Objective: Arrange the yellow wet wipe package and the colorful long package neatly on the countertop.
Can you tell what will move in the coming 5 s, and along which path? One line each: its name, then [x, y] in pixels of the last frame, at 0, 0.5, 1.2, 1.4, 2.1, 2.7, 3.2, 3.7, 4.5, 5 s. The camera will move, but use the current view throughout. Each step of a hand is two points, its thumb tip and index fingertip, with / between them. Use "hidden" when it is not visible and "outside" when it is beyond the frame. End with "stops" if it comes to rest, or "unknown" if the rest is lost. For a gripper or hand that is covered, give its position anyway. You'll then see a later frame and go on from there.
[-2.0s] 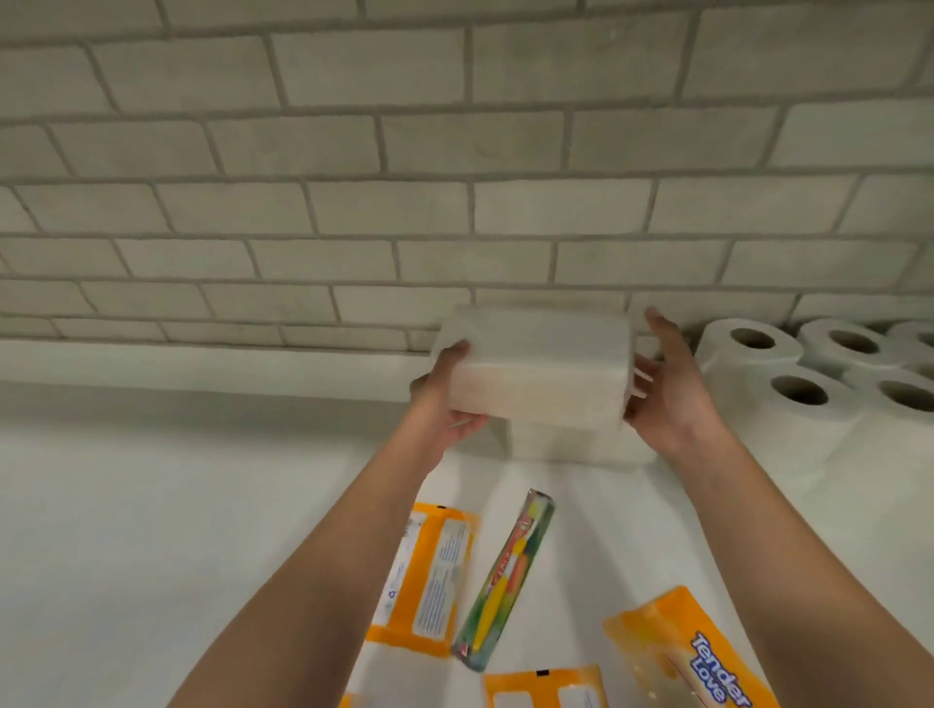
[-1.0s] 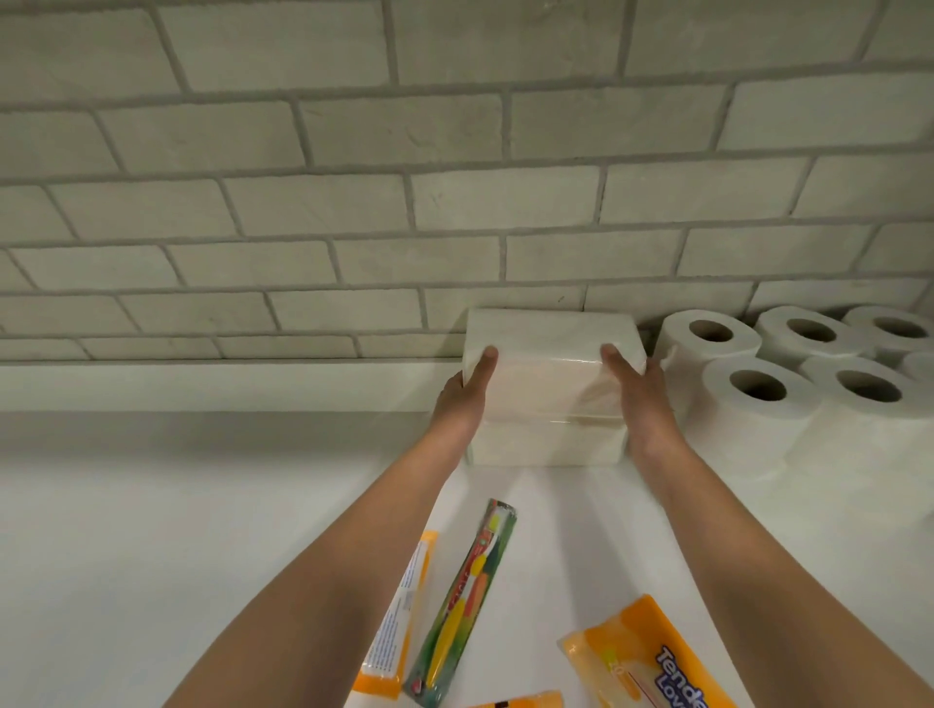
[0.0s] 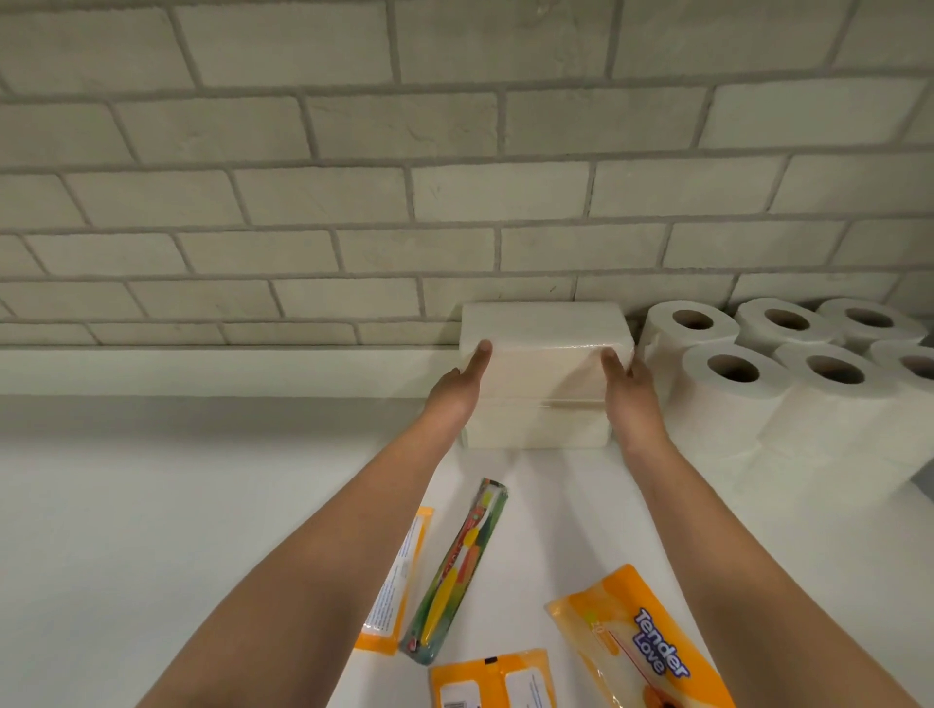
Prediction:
orange-yellow wet wipe pack: [641, 652] [641, 652] [632, 652] [590, 596] [377, 461] [346, 418] [320, 407] [223, 424] stops
orange-yellow wet wipe pack: [394, 584] [394, 584] [394, 584] [394, 584] [394, 584] [394, 584] [394, 584] [361, 574] [335, 467] [363, 455]
left hand: [487, 341]/[465, 377] [487, 518]/[486, 494] [445, 582]/[441, 547] [463, 565]/[449, 536] [346, 465]/[348, 461] [366, 441]/[347, 418] [368, 433]/[359, 422] [380, 507]/[358, 502] [344, 452]/[347, 461] [331, 460]/[331, 442]
right hand: [609, 344]/[623, 346] [595, 531]/[596, 517] [607, 640]/[623, 613] [575, 555]/[576, 561] [423, 470]/[458, 437] [410, 443]/[405, 436] [415, 442]/[408, 433] [410, 511]/[413, 513] [367, 477]/[392, 461] [406, 449]/[424, 446]

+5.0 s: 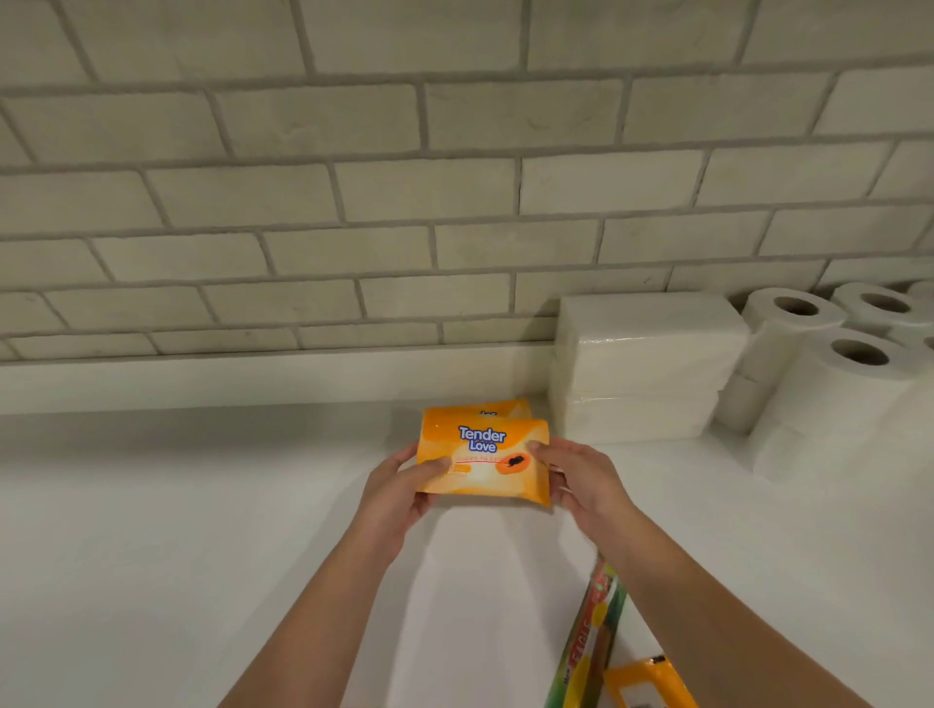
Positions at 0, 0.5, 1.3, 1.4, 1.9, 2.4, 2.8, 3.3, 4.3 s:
orange-yellow wet wipe pack: [485, 457] [483, 423] [491, 413] stops
orange-yellow wet wipe pack: outside outside outside outside outside outside outside outside [459, 519]
left hand: [449, 464]/[436, 445] [456, 446]/[459, 430] [486, 441]/[462, 419] [485, 442]/[453, 414] [492, 436]/[460, 419] [465, 466]/[426, 437] [427, 653]/[427, 640] [388, 668]/[385, 687] [459, 556]/[420, 517]
right hand: [526, 448]/[533, 444] [528, 436]/[513, 436] [525, 438]/[521, 423] [526, 439]/[521, 423] [529, 447]/[522, 428] [515, 485]/[511, 473] [444, 693]/[459, 697] outside/[429, 686] [466, 543]/[481, 518]

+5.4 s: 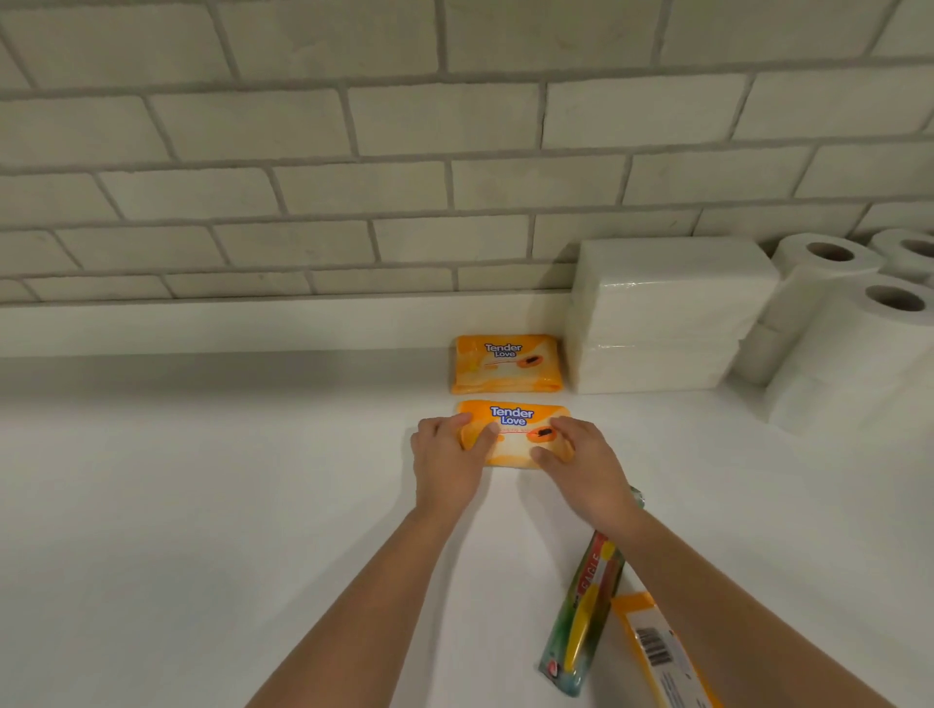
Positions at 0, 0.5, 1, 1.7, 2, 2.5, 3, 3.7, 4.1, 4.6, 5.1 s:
orange-yellow wet wipe pack: [664, 657] [664, 657] [664, 657] [708, 688] [712, 683] [670, 552] [608, 479] [523, 407] stops
colorful long toothbrush package: [590, 596] [590, 596] [590, 596] [590, 596] [590, 596] [590, 596] [590, 596] [590, 596] [590, 596] [590, 596] [617, 592]
left hand: [491, 424]/[467, 414] [499, 433]/[467, 405] [498, 436]/[465, 408] [697, 676]/[649, 586] [699, 676]/[655, 581] [646, 487]/[640, 510] [569, 471]/[537, 419] [505, 401]/[492, 392] [498, 400]/[487, 394] [470, 413]/[432, 415] [625, 604]/[600, 566]
right hand: [537, 449]/[545, 424] [540, 435]/[545, 420] [560, 435]/[568, 418] [699, 646]/[726, 595] [727, 688]/[734, 658] [699, 599]/[688, 577] [675, 454]/[665, 450] [565, 388]/[570, 401] [553, 393]/[561, 404] [602, 423]/[608, 425] [624, 526]/[618, 515]

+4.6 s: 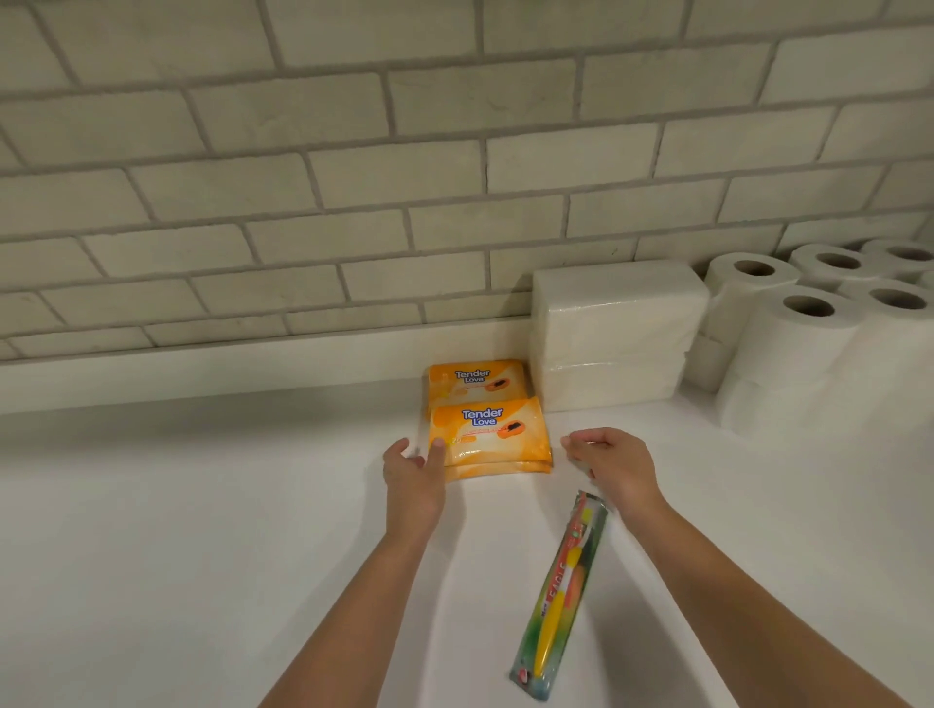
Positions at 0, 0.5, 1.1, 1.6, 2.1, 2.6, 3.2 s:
colorful long toothbrush package: [560, 593] [584, 608] [677, 483] [654, 426] [657, 425] stops
left hand: [439, 437]/[405, 442] [589, 608]/[566, 574] [607, 534]/[626, 489] [619, 461]/[590, 439] stops
right hand: [563, 438]/[569, 440] [587, 534]/[581, 524] [680, 475]/[680, 472] [682, 437]/[669, 414] [689, 428]/[675, 415] [688, 428]/[675, 410] [689, 439]/[688, 406]

